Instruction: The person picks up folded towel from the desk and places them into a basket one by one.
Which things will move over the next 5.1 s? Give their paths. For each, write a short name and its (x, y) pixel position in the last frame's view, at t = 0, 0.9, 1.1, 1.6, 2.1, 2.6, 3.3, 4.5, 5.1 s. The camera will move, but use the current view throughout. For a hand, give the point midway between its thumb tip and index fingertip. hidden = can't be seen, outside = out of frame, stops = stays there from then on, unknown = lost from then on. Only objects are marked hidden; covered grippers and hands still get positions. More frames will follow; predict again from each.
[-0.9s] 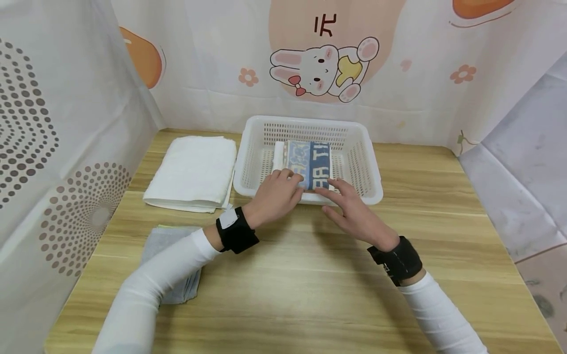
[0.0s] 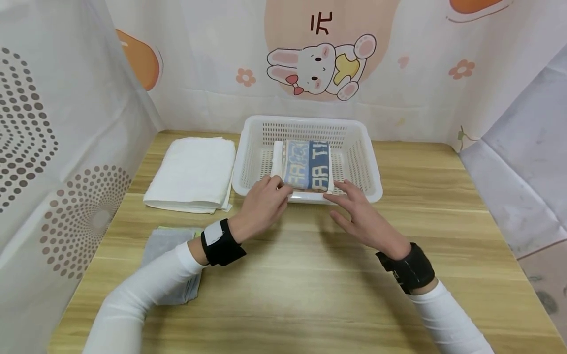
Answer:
left hand: (292, 195) (268, 199) (265, 200) (255, 202) (246, 203) (230, 204) (212, 212) (198, 223) (196, 231)

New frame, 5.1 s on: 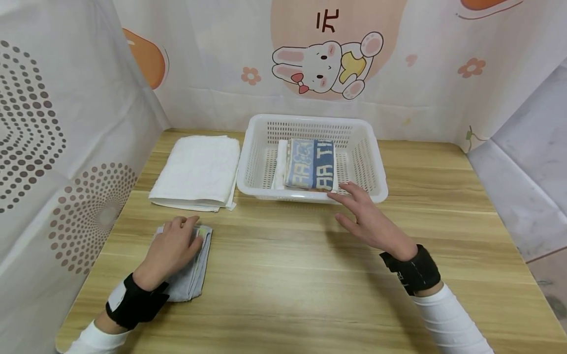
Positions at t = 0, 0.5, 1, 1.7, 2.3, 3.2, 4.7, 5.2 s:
folded gray towel with green trim: (182, 265) (182, 265) (182, 265) (182, 265) (181, 263) (187, 262) (193, 262) (199, 263)
left hand: (200, 229) (198, 235) (189, 235) (180, 241) (180, 242) (188, 241) (187, 245) (192, 247)
right hand: (338, 207) (339, 207) (339, 206) (339, 207) (338, 207) (339, 207) (333, 222) (328, 228)

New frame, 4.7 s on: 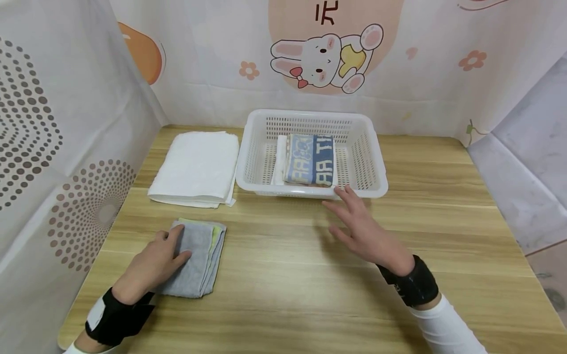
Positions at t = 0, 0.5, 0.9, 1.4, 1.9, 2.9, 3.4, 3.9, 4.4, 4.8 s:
folded gray towel with green trim: (192, 259) (199, 259) (203, 259) (206, 260) (210, 260) (219, 261) (222, 262) (225, 262) (232, 263) (237, 264)
left hand: (187, 242) (192, 244) (197, 244) (199, 244) (203, 245) (212, 247) (215, 249) (218, 249) (224, 249) (229, 249)
right hand: (333, 217) (328, 224) stops

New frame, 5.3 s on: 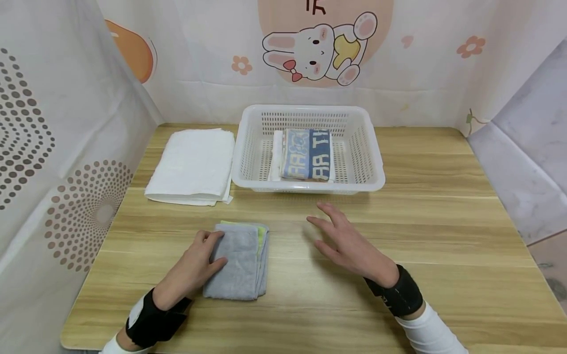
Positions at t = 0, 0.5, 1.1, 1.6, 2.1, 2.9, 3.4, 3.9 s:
folded gray towel with green trim: (237, 261) (241, 261) (250, 261) (257, 263) (260, 264) (269, 266) (279, 269) (288, 268)
left hand: (227, 247) (230, 247) (240, 248) (246, 250) (247, 251) (257, 252) (267, 254) (275, 253)
right hand: (317, 232) (317, 234) (314, 238) (303, 245) (298, 249) (294, 252) (296, 254) (302, 254)

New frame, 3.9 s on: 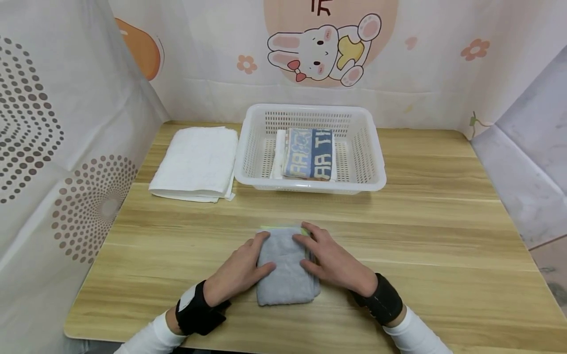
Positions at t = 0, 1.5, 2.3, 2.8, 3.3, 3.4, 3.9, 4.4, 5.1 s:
folded gray towel with green trim: (288, 265) (291, 266) (291, 267) (294, 262) (302, 235) (304, 226) (310, 191) (312, 172) (311, 148)
left hand: (276, 250) (278, 248) (284, 249) (284, 245) (289, 230) (291, 222) (300, 190) (302, 171) (304, 144)
right hand: (302, 252) (310, 250) (311, 259) (312, 245) (332, 216) (336, 208) (336, 178) (334, 161) (332, 135)

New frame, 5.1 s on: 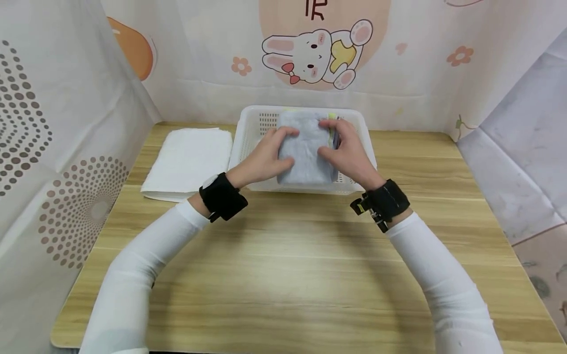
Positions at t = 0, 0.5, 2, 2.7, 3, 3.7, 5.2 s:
left hand: (299, 145) (300, 142) (298, 151) (298, 151) (295, 154) (279, 162) (234, 162)
right hand: (327, 136) (322, 136) (319, 150) (319, 151) (314, 154) (294, 171) (250, 203)

